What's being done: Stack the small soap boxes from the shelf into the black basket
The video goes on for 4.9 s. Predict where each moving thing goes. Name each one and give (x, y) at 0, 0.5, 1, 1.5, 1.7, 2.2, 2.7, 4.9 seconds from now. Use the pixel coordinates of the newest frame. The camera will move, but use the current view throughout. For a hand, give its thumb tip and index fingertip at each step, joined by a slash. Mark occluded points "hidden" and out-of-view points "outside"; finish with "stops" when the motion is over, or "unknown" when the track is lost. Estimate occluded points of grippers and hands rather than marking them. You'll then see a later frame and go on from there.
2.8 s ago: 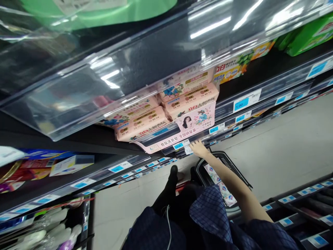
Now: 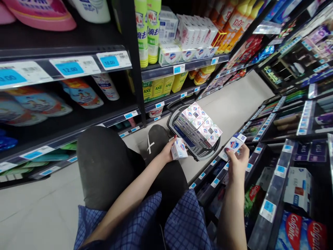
small white soap box: (234, 146) (218, 133) (214, 132) stops
left hand: (176, 138)/(183, 140) (175, 137)/(181, 140) (176, 138)/(181, 139) (176, 138)/(182, 139) (176, 137)/(182, 139) (176, 137)/(181, 140) (176, 137)/(181, 140) (182, 142)/(182, 139)
right hand: (228, 148)/(237, 141) (215, 138)/(220, 130) (209, 140)/(214, 132) (210, 142)/(213, 134) (211, 142)/(214, 134) (211, 142)/(214, 134) (210, 142)/(214, 134) (186, 153)/(190, 137)

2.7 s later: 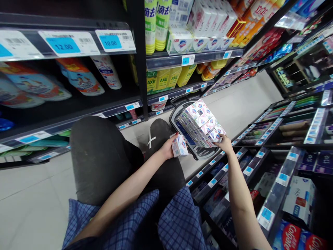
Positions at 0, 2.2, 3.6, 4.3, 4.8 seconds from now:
small white soap box: (180, 146) (186, 144) (210, 121) (209, 124) (209, 124)
left hand: (178, 135)/(183, 138) (184, 141)/(184, 137) (180, 136)/(185, 136) stops
right hand: (213, 142)/(217, 135) (188, 153)/(193, 135) (205, 121)/(215, 122) (201, 130)/(213, 121) (201, 130)/(213, 120)

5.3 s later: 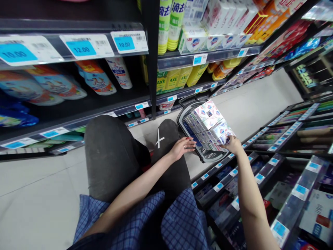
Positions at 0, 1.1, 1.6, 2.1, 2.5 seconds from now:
left hand: (189, 139)/(192, 139) (192, 141)/(191, 142) (142, 131)/(142, 131) (126, 128)/(129, 130) (130, 129)/(131, 130)
right hand: (220, 146)/(228, 137) (241, 102)/(241, 95) (208, 9)/outside (197, 15)/(197, 14) (208, 24)/outside

